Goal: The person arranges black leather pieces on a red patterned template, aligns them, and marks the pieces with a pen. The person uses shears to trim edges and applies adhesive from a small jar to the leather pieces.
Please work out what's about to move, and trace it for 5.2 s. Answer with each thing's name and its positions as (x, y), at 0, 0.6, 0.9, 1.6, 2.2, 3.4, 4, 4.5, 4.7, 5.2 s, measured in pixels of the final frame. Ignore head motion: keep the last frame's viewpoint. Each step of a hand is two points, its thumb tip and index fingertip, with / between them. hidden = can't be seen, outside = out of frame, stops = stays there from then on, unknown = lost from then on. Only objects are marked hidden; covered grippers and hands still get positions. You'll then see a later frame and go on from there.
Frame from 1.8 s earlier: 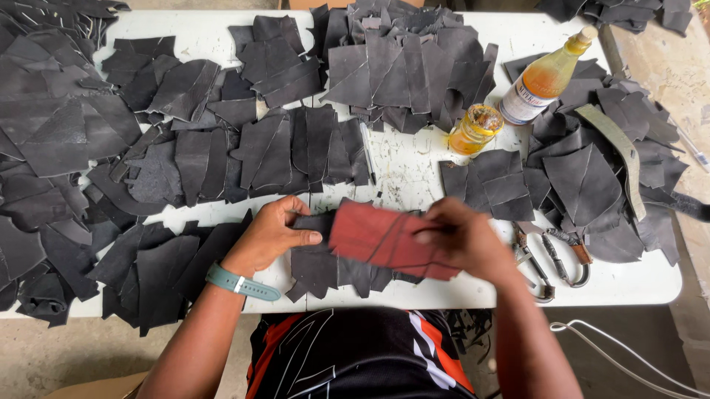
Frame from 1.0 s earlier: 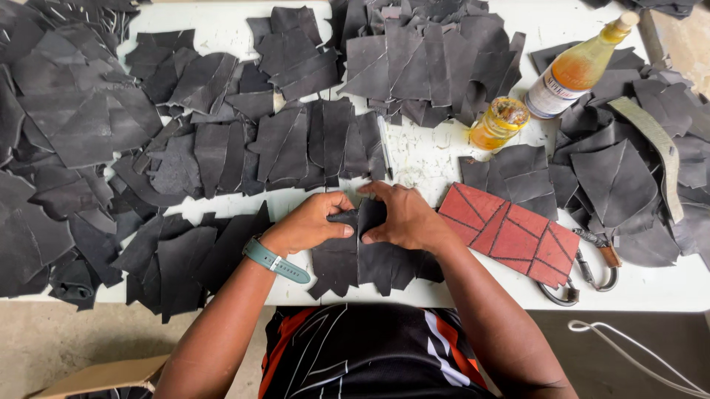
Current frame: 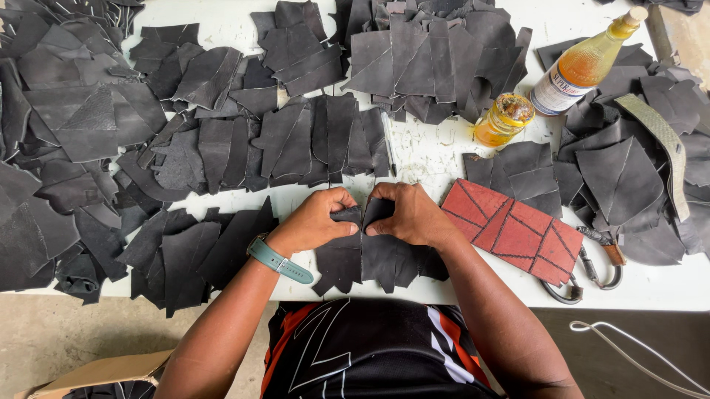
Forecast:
black leather patchwork panel: (379, 248) (381, 248) (382, 247) (382, 247) (384, 237) (398, 167) (413, 158) (417, 160) (423, 159) (435, 159)
left hand: (355, 231)/(354, 213) (356, 223)/(359, 213) (358, 220)/(359, 211) (360, 213)/(361, 211) (351, 232)/(353, 202) (354, 195)/(369, 158) (382, 206)/(381, 167) (384, 214)/(380, 169) (384, 214)/(381, 178) (389, 201)/(386, 188)
right hand: (370, 235)/(373, 208) (370, 228)/(373, 207) (371, 225)/(375, 203) (370, 215)/(370, 204) (374, 219)/(371, 190) (414, 198)/(413, 183) (412, 199)/(414, 178) (407, 210)/(413, 174) (405, 209)/(415, 174) (398, 200)/(406, 191)

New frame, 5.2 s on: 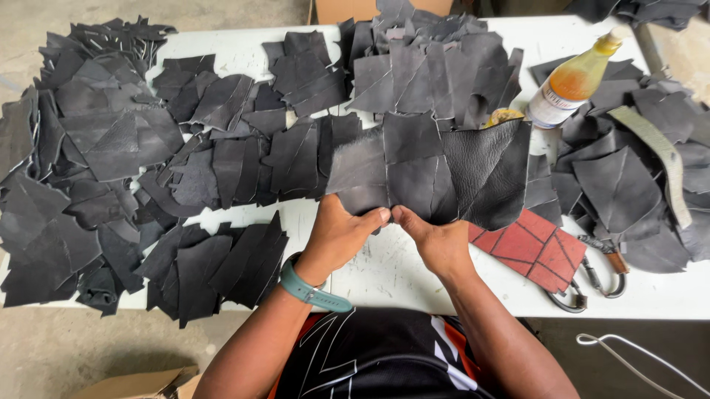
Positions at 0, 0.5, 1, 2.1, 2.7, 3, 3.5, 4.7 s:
black leather patchwork panel: (426, 172) (432, 185) (436, 179) (391, 232) (392, 234) (391, 229) stops
left hand: (385, 211)/(383, 200) (386, 202)/(384, 193) (396, 191)/(395, 184) (357, 264)/(355, 216) stops
right hand: (394, 210)/(402, 202) (404, 211)/(409, 203) (416, 199)/(427, 174) (362, 262)/(366, 227) (363, 275)/(371, 236) (362, 274)/(371, 237) (365, 277)/(376, 242) (373, 285)/(373, 232)

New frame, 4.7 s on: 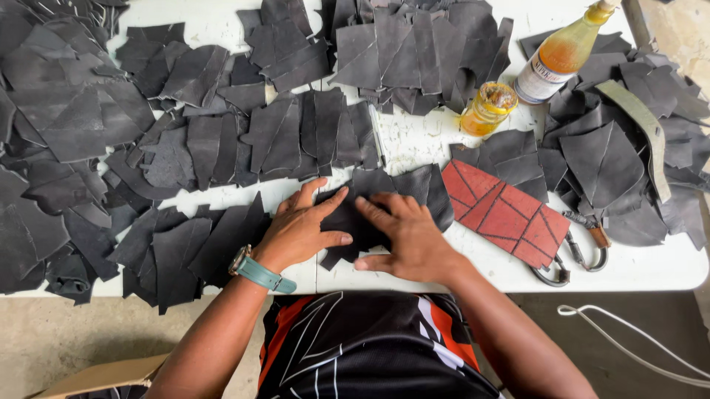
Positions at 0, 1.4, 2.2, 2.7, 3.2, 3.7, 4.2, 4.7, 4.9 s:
red patterned template: (505, 213) (505, 213) (505, 213) (505, 213) (505, 213) (505, 213) (506, 222) (434, 216) (374, 235)
black leather patchwork panel: (385, 211) (382, 211) (385, 213) (393, 225) (387, 227) (381, 240) (384, 234) (385, 250) (372, 235)
left hand: (349, 246)/(344, 196) (347, 244)/(343, 194) (348, 245)/(340, 190) (362, 219)/(355, 201) (368, 212)/(368, 189) (367, 205)/(358, 209) (349, 214)/(351, 199) (369, 218)/(363, 171) (342, 235)/(331, 203)
right hand: (363, 272)/(363, 216) (357, 252)/(354, 212) (370, 288)/(372, 265) (386, 221)/(380, 180) (380, 219)/(383, 195) (370, 213)/(378, 207) (491, 224)/(507, 189) (437, 206)/(438, 186) (413, 160)/(415, 149)

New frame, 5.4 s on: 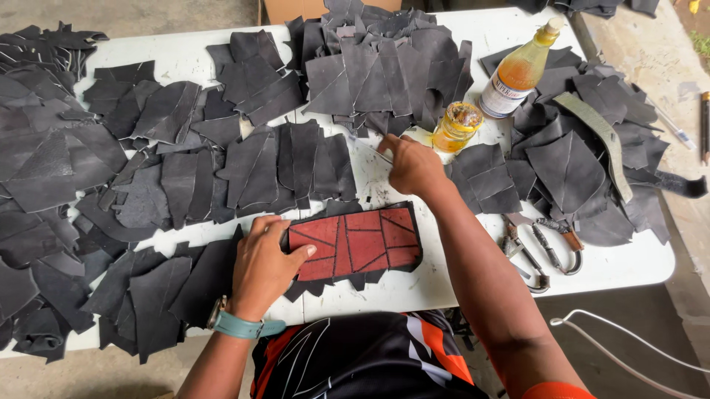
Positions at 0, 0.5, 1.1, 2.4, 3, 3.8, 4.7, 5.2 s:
red patterned template: (354, 244) (362, 253) (347, 218) (355, 219) (356, 220) (351, 223) (359, 235) (360, 233)
black leather patchwork panel: (353, 246) (360, 246) (340, 218) (357, 216) (359, 215) (353, 216) (356, 239) (356, 238)
clear white pen: (387, 158) (452, 118) (441, 168) (449, 165) (451, 166) (445, 165) (411, 192) (410, 191)
left hand: (310, 247)/(283, 217) (306, 253)/(299, 233) (292, 219)/(282, 200) (301, 219)/(302, 191) (291, 207)/(299, 184) (291, 226)/(288, 192) (303, 232)/(304, 213) (307, 238)/(293, 194)
right hand: (403, 169)/(383, 151) (424, 155)/(419, 152) (398, 211)/(395, 200) (415, 203)/(408, 190) (416, 202)/(409, 189) (409, 206)/(405, 194) (408, 224)/(426, 205) (406, 225)/(425, 202)

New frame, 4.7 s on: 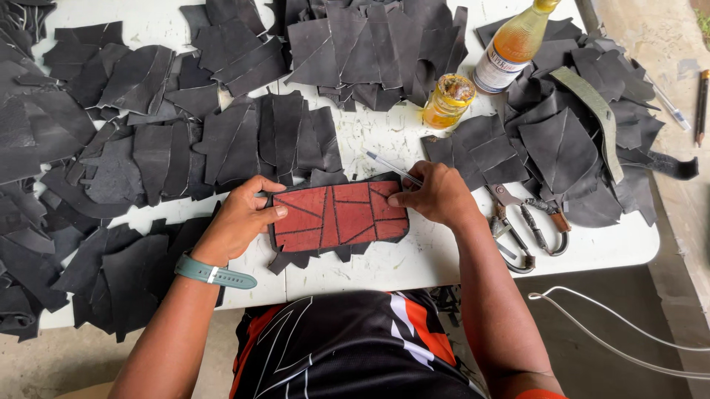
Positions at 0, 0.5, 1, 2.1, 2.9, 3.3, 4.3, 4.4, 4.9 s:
clear white pen: (396, 170) (395, 169) (432, 128) (257, 171) (260, 201) (263, 192) (275, 182) (282, 155) (272, 163)
left hand: (283, 211)/(284, 190) (286, 217)/(270, 171) (346, 235)/(346, 220) (375, 254)/(355, 213) (377, 250)/(361, 232) (377, 253)/(360, 228) (377, 260)/(362, 220) (376, 257)/(357, 213) (375, 252)/(361, 211)
right hand: (393, 203)/(412, 184) (390, 205)/(411, 180) (423, 141)/(403, 150) (265, 203)/(265, 194) (268, 230)/(266, 226) (272, 224)/(266, 219) (272, 188)/(269, 181) (276, 185)/(272, 177) (268, 197)/(269, 190)

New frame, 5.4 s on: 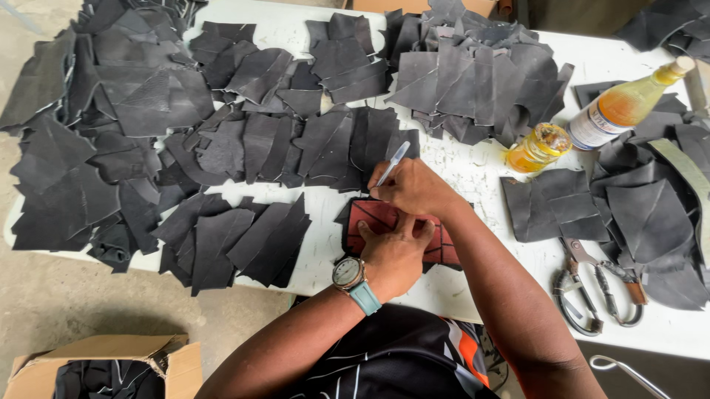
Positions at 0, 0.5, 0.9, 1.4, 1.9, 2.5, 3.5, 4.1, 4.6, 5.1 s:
clear white pen: (390, 166) (480, 176) (457, 180) (376, 153) (386, 165) (357, 158) (376, 159) (418, 170) (494, 179) (450, 175)
left hand: (413, 256)/(427, 221) (425, 252)/(431, 220) (425, 253)/(432, 221) (420, 254)/(429, 226) (424, 254)/(433, 225) (421, 253)/(429, 226) (422, 252)/(432, 225) (424, 254)/(433, 221) (436, 252)/(455, 223) (434, 248)/(456, 223)
right hand: (378, 193)/(376, 188) (457, 200)/(458, 197) (460, 197)/(460, 196) (362, 188)/(362, 182) (374, 194)/(374, 187) (364, 191)/(365, 185) (362, 190)/(362, 187) (403, 196)/(407, 192) (469, 204)/(473, 203) (450, 203)/(461, 198)

